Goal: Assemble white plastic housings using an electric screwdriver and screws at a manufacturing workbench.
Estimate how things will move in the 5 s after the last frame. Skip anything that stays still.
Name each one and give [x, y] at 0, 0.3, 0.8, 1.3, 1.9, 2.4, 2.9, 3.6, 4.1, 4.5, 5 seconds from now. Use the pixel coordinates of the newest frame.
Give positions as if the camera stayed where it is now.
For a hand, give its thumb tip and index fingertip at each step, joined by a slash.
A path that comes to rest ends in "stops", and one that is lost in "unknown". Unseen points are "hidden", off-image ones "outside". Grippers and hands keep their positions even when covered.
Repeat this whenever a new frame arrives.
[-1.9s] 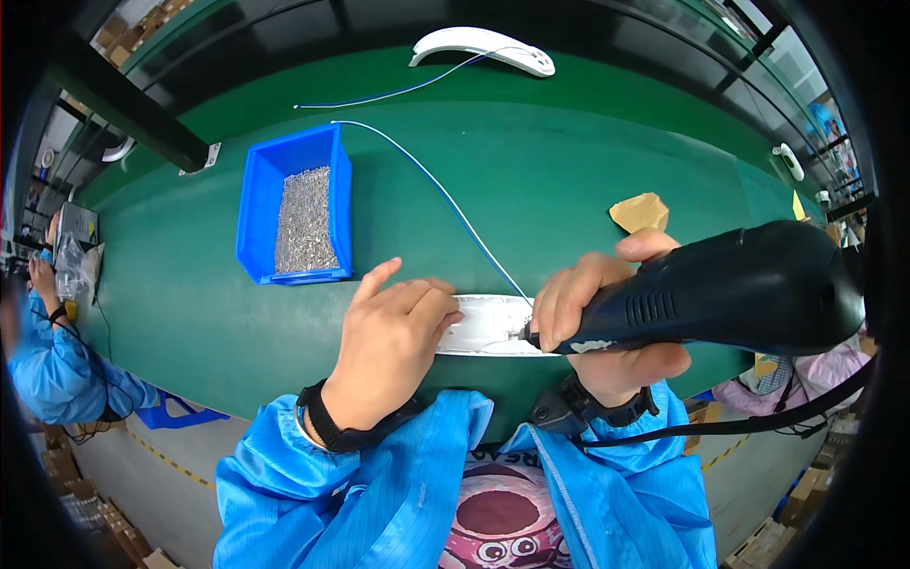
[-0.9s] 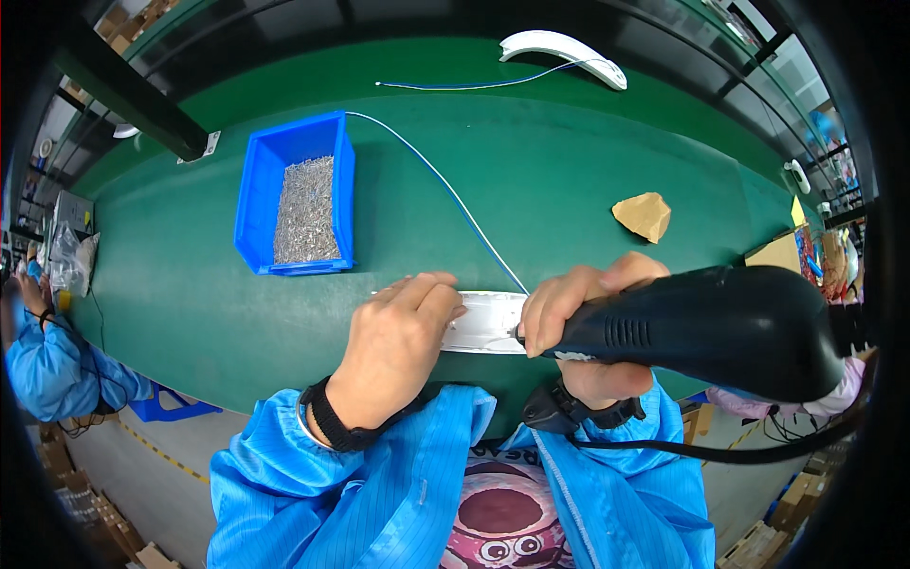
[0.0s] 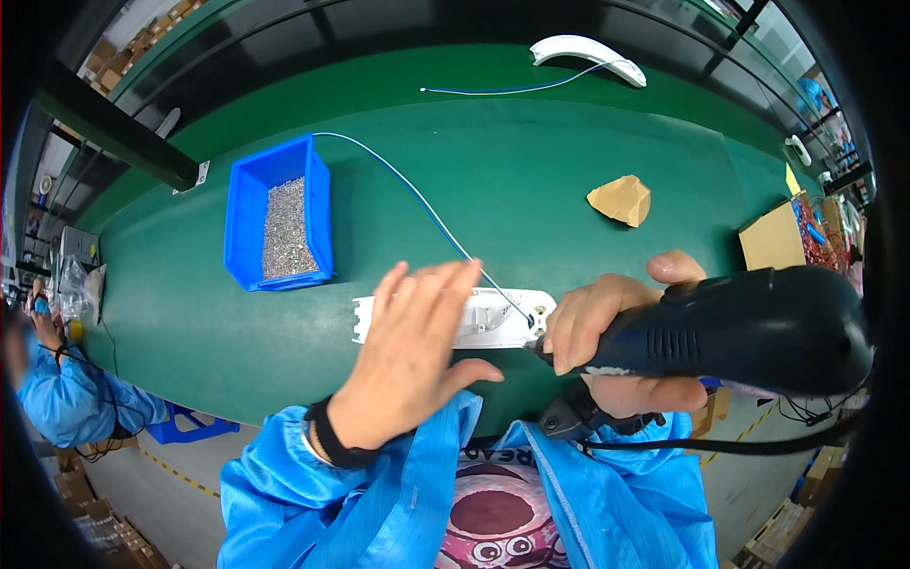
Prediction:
black electric screwdriver: [718, 333] [703, 314] [690, 313] [758, 297] [736, 245] [732, 253] [760, 251] [672, 179] [629, 157] [626, 175] [648, 264]
white plastic housing with wire: [458, 319] [455, 314] [454, 306] [415, 250] outside stops
white plastic housing with wire: [168, 124] [168, 124] [168, 124] [168, 124] [168, 124] [239, 53] [410, 152] [385, 336] stops
left hand: [487, 374]/[482, 265] [455, 356]/[447, 278] [454, 348]/[446, 275] [446, 299]/[465, 231] [292, 54]/[268, 26] [259, 92]/[250, 74] [472, 225]/[500, 153] [259, 232]/[259, 216] [252, 228]/[247, 225] [248, 225]/[242, 226] [376, 341]/[377, 331]
right hand: [696, 420]/[650, 255] [687, 399]/[640, 253] [658, 379]/[610, 260] [772, 364]/[726, 231] [727, 290]/[683, 201] [715, 288]/[681, 212] [750, 300]/[703, 197] [555, 250]/[588, 138] [539, 202]/[546, 131] [573, 263]/[532, 138] [692, 359]/[573, 145]

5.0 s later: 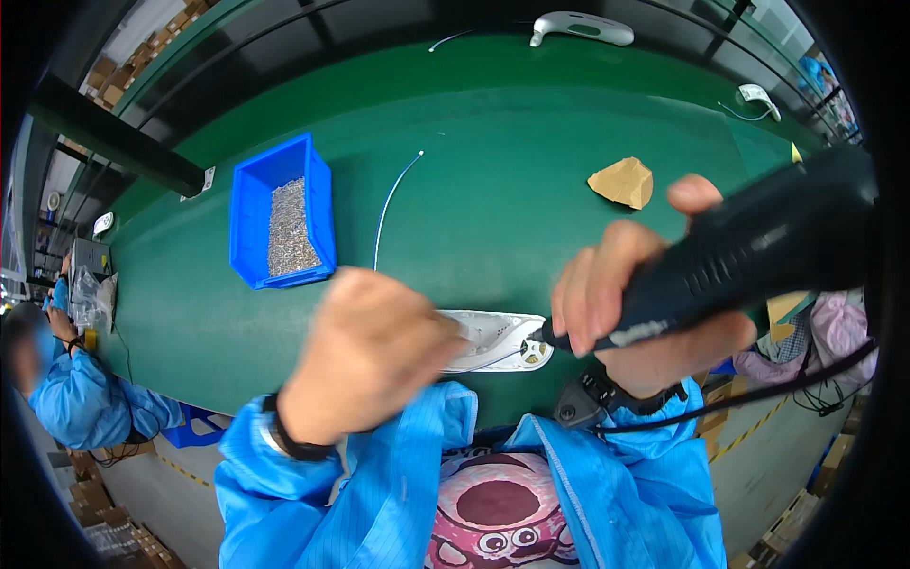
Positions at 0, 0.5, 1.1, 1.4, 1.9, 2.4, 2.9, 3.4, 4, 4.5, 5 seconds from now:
black electric screwdriver: [732, 256] [739, 309] [752, 301] [752, 303] [768, 340] [709, 254] [691, 248] [682, 243] [722, 299] [698, 304] [676, 301]
white plastic housing with wire: [458, 341] [458, 341] [458, 341] [458, 341] [458, 341] [464, 337] [463, 336] [464, 331] [434, 323] stops
left hand: [441, 344]/[446, 334] [509, 357]/[506, 344] [491, 348]/[495, 335] [508, 349]/[513, 336] [512, 351]/[517, 338] [422, 315]/[428, 309] [423, 316]/[425, 310] [423, 312]/[427, 308] [501, 339]/[502, 331] [500, 341]/[498, 334] [310, 240]/[307, 235]
right hand: [768, 335]/[663, 149] [750, 393]/[692, 213] [751, 383]/[711, 213] [751, 389]/[711, 213] [756, 446]/[739, 236] [677, 322]/[608, 188] [649, 319]/[595, 192] [618, 320]/[575, 200] [729, 388]/[664, 202] [702, 399]/[647, 200] [663, 389]/[603, 219]

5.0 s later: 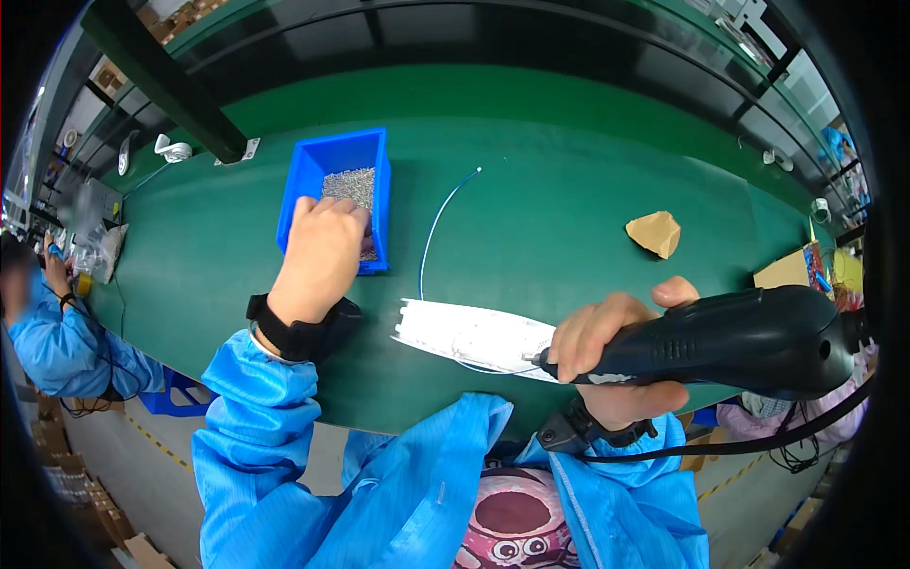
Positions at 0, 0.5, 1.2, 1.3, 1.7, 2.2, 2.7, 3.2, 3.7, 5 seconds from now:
black electric screwdriver: [711, 346] [692, 338] [687, 342] [689, 356] [677, 369] [723, 376] [726, 382] [728, 386] [709, 376] hidden
white plastic housing with wire: [483, 339] [483, 339] [482, 344] [484, 348] [484, 348] [491, 340] [491, 340] [491, 340] [501, 343] [511, 74]
left hand: [357, 240]/[355, 234] [343, 214]/[331, 221] [463, 329]/[467, 318] [473, 335]/[478, 325] [479, 350]/[486, 340] [518, 377]/[524, 368] [528, 374]/[529, 368] [531, 386]/[543, 338] [495, 384]/[516, 313] [533, 105]/[506, 70]
right hand: [695, 411]/[663, 275] [673, 399]/[635, 271] [656, 409]/[618, 279] [648, 413]/[618, 281] [613, 439]/[607, 312] [721, 444]/[709, 293] unknown

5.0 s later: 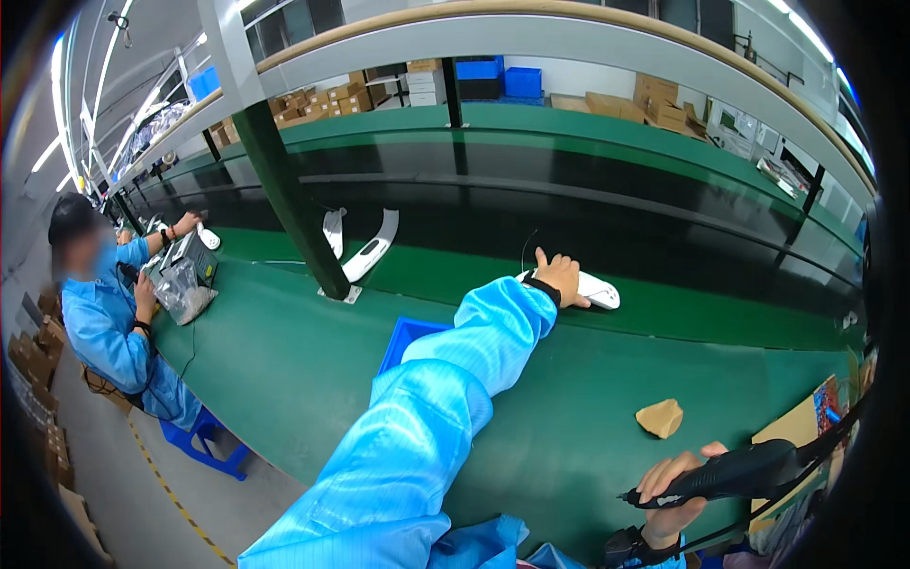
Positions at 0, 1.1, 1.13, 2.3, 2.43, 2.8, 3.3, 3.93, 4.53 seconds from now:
black electric screwdriver: hidden [725, 465] [724, 466] [669, 421] [652, 416] [608, 405] [569, 440] [580, 388] [564, 371]
white plastic housing with wire: [572, 287] [635, 311] stops
white plastic housing with wire: [334, 230] [398, 220] [404, 211] [468, 459] stops
left hand: [588, 307]/[572, 272] [391, 211]/[401, 204] [393, 200]/[404, 193] [394, 372]/[396, 365] [393, 369]/[391, 364] [424, 417]/[425, 412] [489, 466]/[487, 454] [391, 358]/[394, 354] [386, 331]/[388, 327]

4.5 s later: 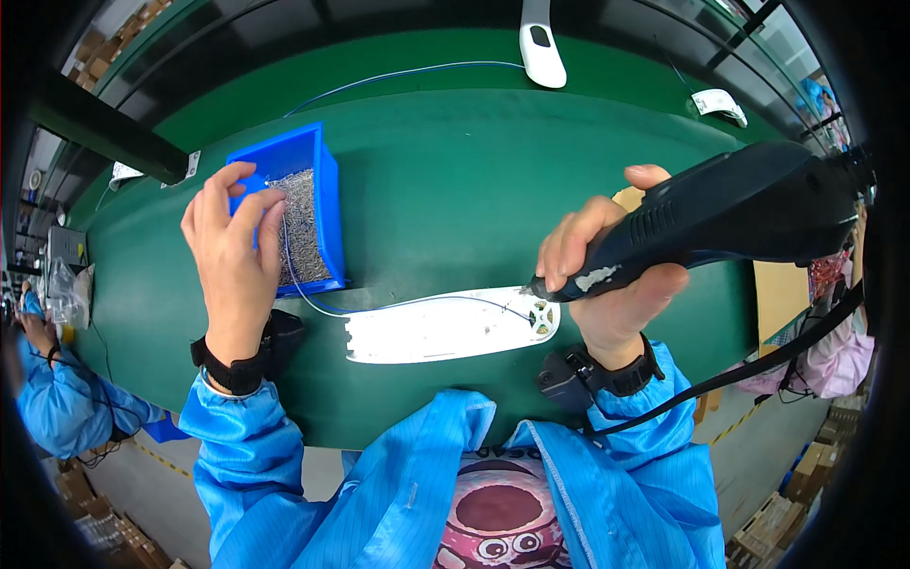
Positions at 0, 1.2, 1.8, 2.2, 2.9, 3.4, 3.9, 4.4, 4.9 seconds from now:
black electric screwdriver: [697, 220] [686, 221] [665, 294] [629, 257] [590, 247] [587, 256] [624, 269] [618, 284] [630, 265]
white plastic housing with wire: [454, 326] [440, 310] [431, 298] [425, 300] [418, 299] [418, 294] [410, 288] [410, 288] [420, 289]
left hand: [270, 205]/[270, 198] [463, 330]/[458, 318] [470, 319]/[465, 312] [408, 289]/[402, 279] [398, 288]/[391, 283] [393, 287]/[392, 281] [448, 316]/[443, 306] [449, 323]/[453, 292] [432, 324]/[415, 257]
right hand: [703, 287]/[620, 154] [702, 283]/[612, 132] [669, 391]/[592, 188] [612, 333]/[541, 177] [590, 323]/[514, 178] [549, 324]/[498, 205] [639, 349]/[568, 191] [620, 375]/[559, 216] [630, 334]/[575, 212]

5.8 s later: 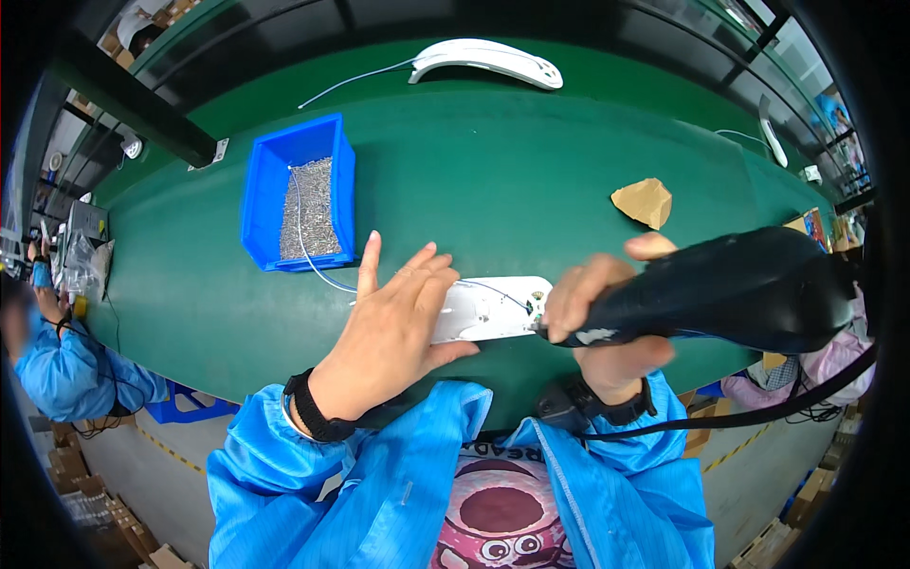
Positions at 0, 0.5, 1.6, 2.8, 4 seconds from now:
black electric screwdriver: [704, 294] [777, 296] [714, 238] [645, 247] [556, 203]
white plastic housing with wire: [458, 310] [370, 30] [386, 53] stops
left hand: [463, 349]/[455, 281] [375, 53]/[361, 13] [318, 214]/[315, 213] [468, 313]/[464, 307] [356, 262]/[352, 259]
right hand: [679, 368]/[627, 224] [787, 358]/[759, 223] [727, 294]/[669, 174] [631, 342]/[555, 188] [511, 277]/[491, 166]

